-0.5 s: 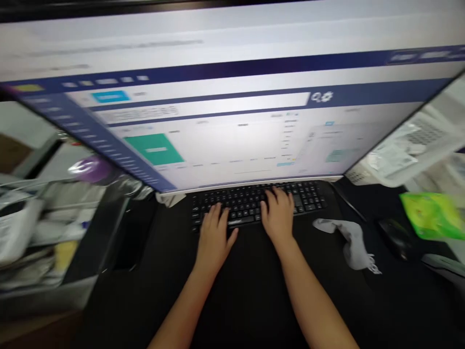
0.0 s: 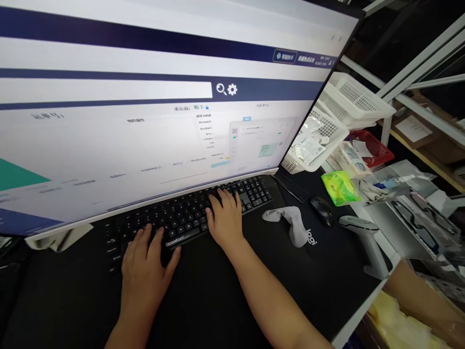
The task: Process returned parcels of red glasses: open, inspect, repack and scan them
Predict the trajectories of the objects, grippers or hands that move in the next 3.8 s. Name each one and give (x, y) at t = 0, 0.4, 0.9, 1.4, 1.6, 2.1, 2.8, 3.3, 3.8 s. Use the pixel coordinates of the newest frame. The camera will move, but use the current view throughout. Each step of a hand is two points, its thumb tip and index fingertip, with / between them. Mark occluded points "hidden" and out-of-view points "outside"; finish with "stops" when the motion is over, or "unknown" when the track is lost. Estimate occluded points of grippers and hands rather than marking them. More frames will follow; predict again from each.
left hand: (177, 245)/(163, 225) (178, 245)/(164, 226) (179, 243)/(162, 224) (167, 247)/(150, 228) (164, 252)/(152, 236) (158, 254)/(154, 241) (150, 259)/(148, 247) (154, 255)/(152, 244) (155, 254)/(150, 239)
right hand: (208, 209)/(209, 196) (209, 209)/(209, 195) (209, 210)/(209, 196) (209, 208)/(214, 190) (206, 210)/(210, 192) (178, 241)/(173, 230) (171, 235)/(171, 219) (173, 234)/(176, 209) (180, 236)/(177, 218)

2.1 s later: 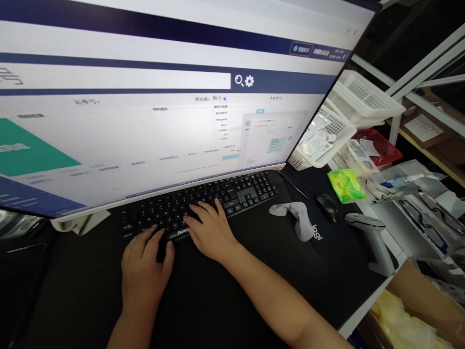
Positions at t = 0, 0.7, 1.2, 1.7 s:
right hand: (191, 228)/(186, 217) (185, 222)/(184, 207) (186, 221)/(189, 198) (192, 224)/(190, 207)

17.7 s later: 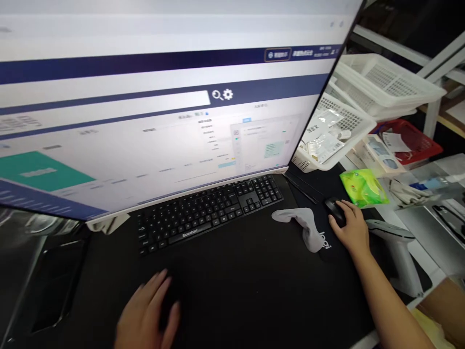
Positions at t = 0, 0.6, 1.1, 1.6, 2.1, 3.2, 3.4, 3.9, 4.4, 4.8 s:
left hand: (188, 287)/(187, 261) (248, 211)/(236, 190) (188, 240)/(167, 223) (184, 243)/(168, 228) stops

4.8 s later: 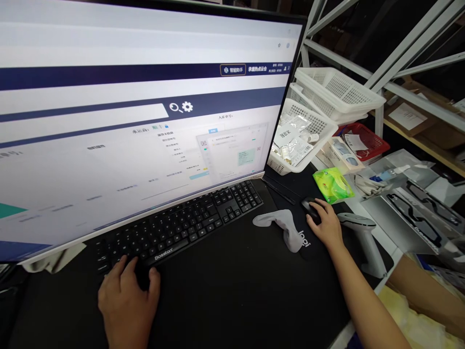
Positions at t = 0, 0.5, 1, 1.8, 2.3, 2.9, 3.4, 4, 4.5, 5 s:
black computer mouse: (311, 210) (312, 209) (313, 209) (314, 210) (313, 210) (313, 211) (313, 211) (312, 214) (299, 223) (299, 223)
left hand: (155, 266)/(139, 254) (155, 266)/(139, 255) (155, 266)/(139, 254) (161, 266)/(145, 256) (164, 265)/(145, 255) (163, 267)/(145, 255) (162, 267)/(145, 255) (158, 268)/(142, 259) (153, 273)/(138, 262) (149, 276)/(139, 259)
right hand: (309, 214)/(309, 203) (309, 214)/(309, 202) (310, 214)/(311, 202) (310, 215)/(311, 202) (310, 215)/(309, 203) (310, 215)/(307, 204) (310, 215)/(307, 205) (300, 225)/(299, 210) (196, 225)/(195, 207) (154, 260)/(155, 243)

